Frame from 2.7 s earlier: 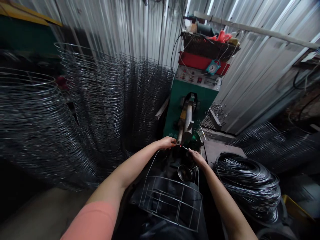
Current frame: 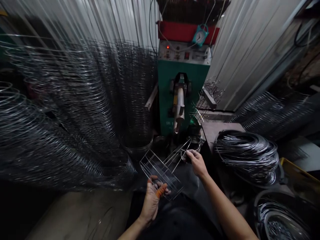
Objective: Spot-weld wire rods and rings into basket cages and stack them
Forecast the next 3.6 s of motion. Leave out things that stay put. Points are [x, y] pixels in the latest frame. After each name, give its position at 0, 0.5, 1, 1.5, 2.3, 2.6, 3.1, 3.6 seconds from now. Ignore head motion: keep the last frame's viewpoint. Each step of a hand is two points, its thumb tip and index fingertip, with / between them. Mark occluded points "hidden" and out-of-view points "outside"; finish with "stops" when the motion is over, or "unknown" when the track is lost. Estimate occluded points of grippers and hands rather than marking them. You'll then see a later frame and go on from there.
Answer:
wire basket cage with rings: [162, 171] [163, 167] [163, 159] [162, 153] [160, 153] [160, 152] [172, 164] [163, 171]
left hand: [165, 183]/[157, 178] [165, 177]/[157, 172] [164, 164]/[157, 162] [162, 155]/[156, 155] [162, 157]/[156, 155] [161, 155]/[154, 153] [157, 176]/[159, 163] [156, 194]/[149, 171]
right hand: [187, 151]/[186, 155] [184, 148]/[183, 152] [181, 139]/[181, 143] [180, 134]/[179, 137] [175, 160]/[176, 166] [173, 158]/[175, 164] [178, 170]/[174, 175] [185, 161]/[185, 155]

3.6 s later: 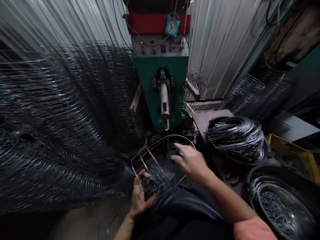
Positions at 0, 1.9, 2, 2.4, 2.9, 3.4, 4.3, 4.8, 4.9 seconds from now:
wire basket cage with rings: [158, 168] [166, 168] [166, 169] [161, 168] [164, 167] [162, 167] [159, 162] [156, 156] [156, 156]
left hand: [152, 191]/[143, 171] [146, 172]/[151, 164] [147, 172]/[152, 164] [147, 173]/[151, 166] [146, 172]/[149, 166] [178, 156]/[170, 149] [170, 142]/[167, 142] [168, 137]/[166, 137] [168, 138]/[166, 138]
right hand: [173, 155]/[174, 149] [253, 183]/[255, 186] [234, 175]/[233, 174] [178, 150]/[179, 154] [179, 150]/[180, 154] [178, 148]/[179, 153] [172, 136]/[172, 140] [171, 132]/[170, 135] [170, 132]/[170, 136]

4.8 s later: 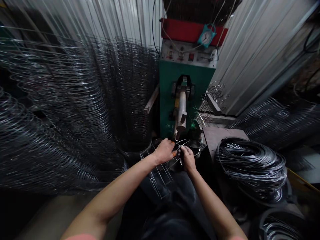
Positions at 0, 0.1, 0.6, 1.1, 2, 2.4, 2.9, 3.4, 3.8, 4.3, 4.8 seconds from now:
wire basket cage with rings: [160, 169] [160, 169] [160, 164] [159, 166] [165, 173] [162, 183] [166, 189] [170, 188] [180, 198] [185, 203] [187, 198]
left hand: [177, 151]/[175, 150] [176, 151]/[174, 150] [177, 148]/[175, 147] [176, 148]/[174, 146] [175, 148]/[172, 148] [161, 156]/[160, 152] [162, 154]/[159, 148] [143, 164]/[144, 155] [157, 173]/[157, 174] [159, 172]/[158, 174] [160, 169]/[159, 172]
right hand: [181, 146]/[180, 149] [180, 146]/[179, 149] [180, 143]/[179, 146] [177, 157]/[175, 156] [171, 179]/[166, 182] [163, 201]/[160, 193] [243, 215]/[242, 201] [190, 225]/[184, 203] outside/[199, 232] [214, 227]/[205, 221] [213, 224]/[207, 218]

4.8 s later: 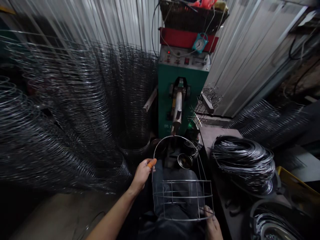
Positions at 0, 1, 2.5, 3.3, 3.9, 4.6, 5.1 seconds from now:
wire basket cage with rings: [182, 188] [178, 189] [102, 170] [87, 183] hidden hidden hidden
shallow wire basket cage: hidden hidden hidden [106, 157] [166, 170] [175, 180] [174, 175]
left hand: [157, 159]/[156, 163] [155, 158]/[154, 161] [100, 181]/[99, 172] [72, 159]/[78, 156] [145, 160]/[142, 153] [174, 171]/[169, 164] [173, 170]/[170, 164]
right hand: [206, 210]/[201, 207] [195, 205]/[193, 204] [178, 190]/[179, 186] [177, 174]/[178, 167] [184, 174]/[178, 175] [248, 145]/[251, 145] unknown

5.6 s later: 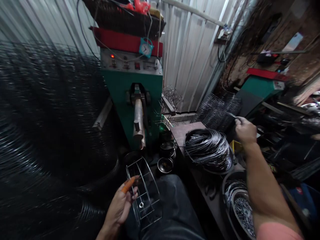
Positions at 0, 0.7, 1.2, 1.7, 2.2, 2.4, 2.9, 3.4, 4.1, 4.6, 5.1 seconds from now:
shallow wire basket cage: [144, 192] [127, 180] [118, 183] [115, 175] [130, 166] [130, 165] [131, 164] [131, 162] [130, 161] [132, 161] [132, 158]
pair of wire rings: hidden [153, 163] [142, 180] [154, 149] [149, 153] [148, 151] [148, 147] [155, 146] [153, 147] [149, 146] [149, 144]
left hand: [135, 182]/[136, 177] [121, 167]/[122, 164] [123, 175]/[123, 168] [123, 169]/[122, 167] [132, 158]/[131, 160] [132, 157]/[131, 159] [132, 153]/[131, 156] [132, 153]/[131, 155] [130, 151]/[128, 153] [131, 150]/[130, 151] [131, 146]/[129, 149]

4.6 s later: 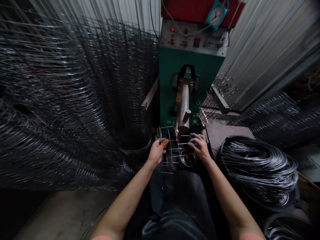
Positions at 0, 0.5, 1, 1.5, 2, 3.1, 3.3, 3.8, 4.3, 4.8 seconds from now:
shallow wire basket cage: [167, 150] [168, 148] [167, 148] [153, 191] [159, 177] [159, 171] [163, 164] [168, 155] [169, 155] [170, 153]
pair of wire rings: [186, 141] [186, 139] [186, 140] [188, 169] [182, 178] [178, 167] [180, 158] [183, 146] [185, 145] [187, 144]
left hand: [170, 140]/[167, 140] [170, 136]/[167, 137] [171, 137]/[167, 138] [145, 158]/[151, 159] [145, 190]/[152, 171] [158, 168]/[156, 156] [164, 158]/[159, 149] [169, 146]/[164, 141] stops
right hand: [189, 143]/[189, 144] [188, 139]/[188, 140] [187, 140]/[188, 142] [219, 178]/[213, 176] [205, 156]/[206, 156] [184, 162]/[182, 162] [184, 154]/[181, 154] [186, 142]/[184, 142] [187, 141]/[185, 141] [190, 146]/[192, 148]

